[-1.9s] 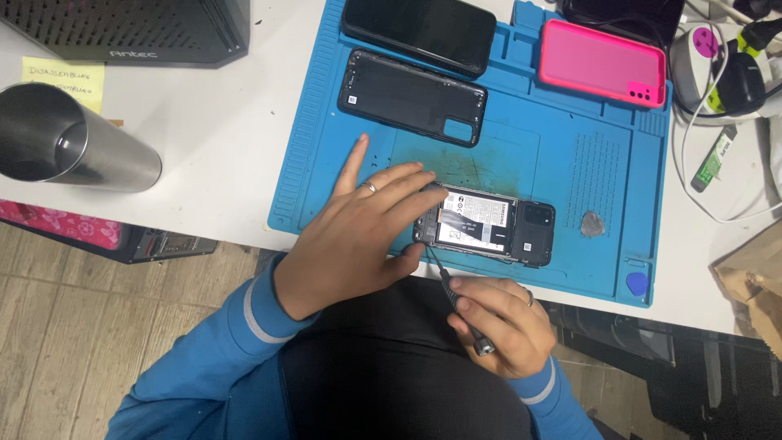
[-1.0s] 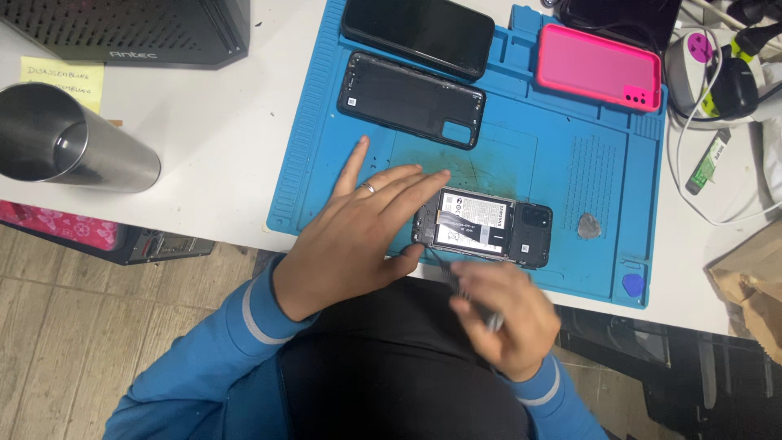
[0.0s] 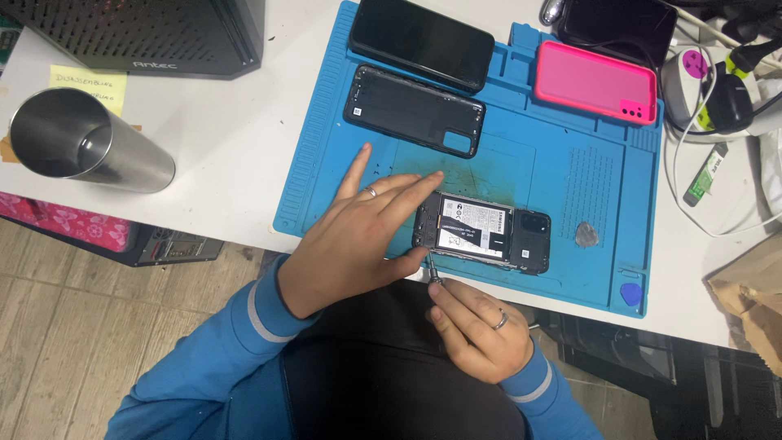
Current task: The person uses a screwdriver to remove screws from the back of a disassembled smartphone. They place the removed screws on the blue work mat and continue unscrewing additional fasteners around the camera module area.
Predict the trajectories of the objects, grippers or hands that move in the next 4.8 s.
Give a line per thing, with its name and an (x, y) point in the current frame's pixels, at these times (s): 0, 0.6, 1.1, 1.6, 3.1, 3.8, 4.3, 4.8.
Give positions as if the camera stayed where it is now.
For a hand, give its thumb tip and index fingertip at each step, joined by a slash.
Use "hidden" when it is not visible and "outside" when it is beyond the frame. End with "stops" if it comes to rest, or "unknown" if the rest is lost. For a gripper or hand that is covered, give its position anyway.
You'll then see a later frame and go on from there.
black precision screwdriver: (436, 285) (428, 277) (434, 293) (432, 301) (452, 181) (454, 182) (455, 181) (467, 184)
left hand: (424, 252)/(439, 177) (424, 247)/(437, 178) (426, 262)/(421, 149) (428, 257)/(421, 151) (422, 259)/(423, 153) (423, 257)/(422, 154) (429, 259)/(423, 152) (428, 253)/(423, 193)
right hand: (433, 313)/(438, 313) (420, 300)/(419, 302) (430, 306)/(428, 298) (426, 320)/(428, 316) (461, 173)/(473, 168) (470, 173)/(452, 158) (453, 182)/(449, 172) (467, 181)/(467, 167)

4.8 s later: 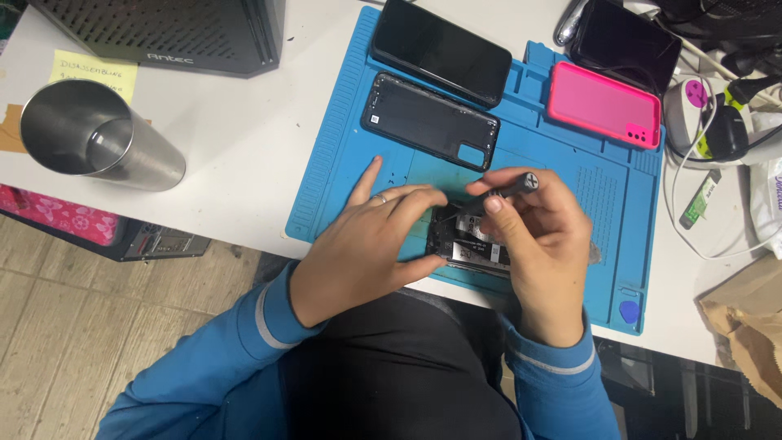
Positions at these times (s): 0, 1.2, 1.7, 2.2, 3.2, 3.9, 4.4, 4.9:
black precision screwdriver: (489, 199) (543, 235) (548, 238) (553, 240) (555, 240) (628, 262) (607, 219) (594, 218)
small black speaker cover: (440, 231) (398, 168) (428, 163) (443, 171) (449, 172) (447, 182) (454, 183) (454, 183)
left hand: (441, 265)/(441, 205) (379, 161)/(377, 155) (400, 161)/(411, 145) (427, 164)/(443, 160) (426, 178)/(420, 173) (421, 179)/(429, 162) (497, 280)/(535, 221) (484, 279)/(526, 216)
right hand: (489, 197)/(489, 183) (559, 228)/(565, 219) (567, 233)/(572, 225) (572, 237)/(576, 227) (572, 236)/(574, 225) (654, 271)/(649, 267) (619, 210)/(615, 210) (610, 207)/(605, 213)

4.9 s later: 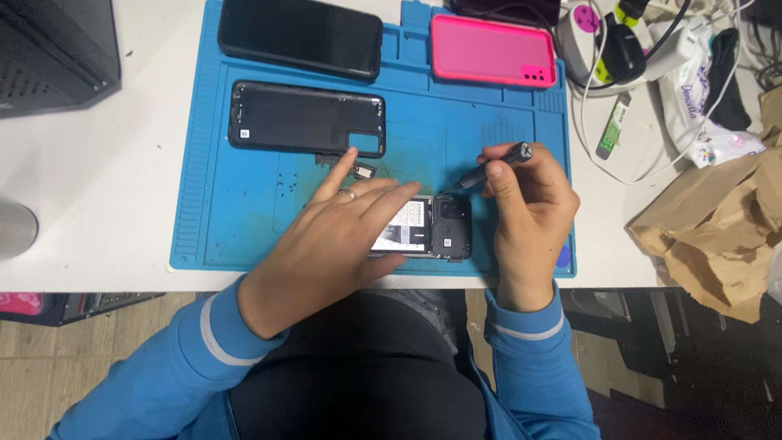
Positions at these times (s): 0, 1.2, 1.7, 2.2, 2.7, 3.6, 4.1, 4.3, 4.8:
right hand: (495, 159)/(494, 166) (489, 157)/(487, 150) (490, 158)/(487, 150) (470, 172)/(501, 153) (467, 173)/(478, 153) (463, 166)/(499, 156) (473, 158)/(497, 165) (491, 154)/(472, 154) (503, 150)/(491, 155)

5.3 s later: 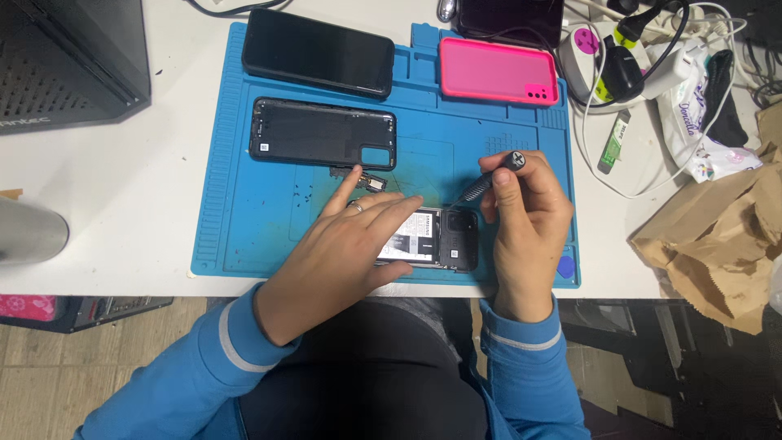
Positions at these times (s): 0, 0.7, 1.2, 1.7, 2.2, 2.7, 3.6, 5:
black precision screwdriver: (486, 182) (479, 185) (481, 179) (478, 180) (481, 179) (485, 182) (515, 182) (603, 234)
left hand: (406, 274)/(420, 203) (405, 273)/(419, 202) (405, 273)/(420, 202) (404, 274)/(420, 204) (412, 276)/(430, 216) (438, 274)/(449, 232) (439, 271)/(443, 236) (447, 259)/(456, 262)
right hand: (501, 168)/(491, 173) (493, 177)/(476, 164) (475, 182)/(485, 163) (474, 178)/(466, 160) (493, 171)/(476, 156) (477, 176)/(476, 171) (529, 170)/(523, 169) (636, 253)/(632, 244)

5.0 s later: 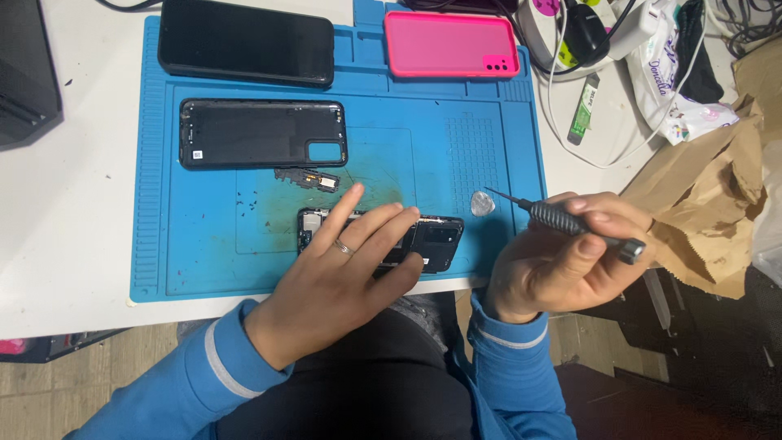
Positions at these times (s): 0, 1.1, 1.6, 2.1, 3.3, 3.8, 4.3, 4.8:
black precision screwdriver: (562, 220) (483, 186) (480, 182) (478, 180) (474, 175) (476, 173) (486, 174) (483, 173)
left hand: (405, 259)/(411, 263) (398, 266)/(398, 244) (400, 267)/(398, 245) (397, 272)/(394, 246) stops
right hand: (597, 239)/(594, 227) (493, 173)/(490, 180) (472, 174)/(488, 168) (470, 169)/(488, 174) (464, 170)/(458, 164) (480, 168)/(467, 157) (497, 165)/(487, 157) (494, 164)/(483, 159)

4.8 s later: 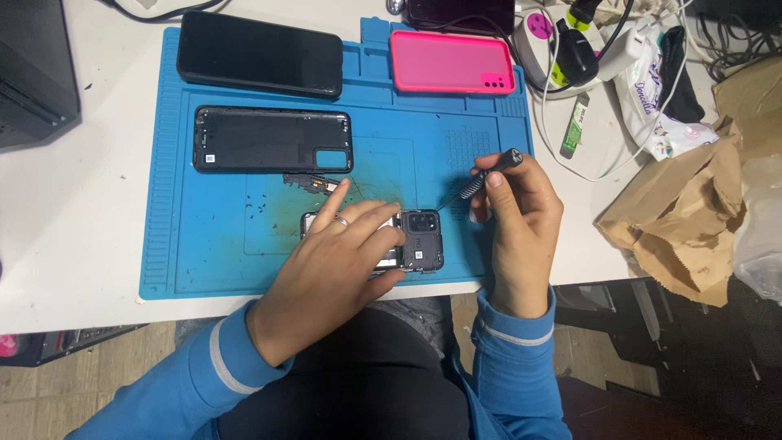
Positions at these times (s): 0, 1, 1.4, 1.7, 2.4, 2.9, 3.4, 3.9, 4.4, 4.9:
black precision screwdriver: (483, 181) (451, 198) (486, 182) (478, 174) (443, 186) (444, 186) (447, 185) (441, 187) (442, 185) (447, 176)
left hand: (399, 275)/(397, 250) (330, 213)/(335, 207) (248, 184)/(253, 183) (377, 275)/(367, 264) (379, 275)/(368, 274) stops
right hand: (492, 172)/(482, 168) (471, 193)/(462, 182) (507, 175)/(501, 167) (492, 166)/(495, 165) (451, 179)/(450, 177) (453, 177)/(453, 181) (455, 180)/(454, 179) (447, 180)/(443, 179) (450, 178)/(448, 179) (458, 164)/(457, 168)

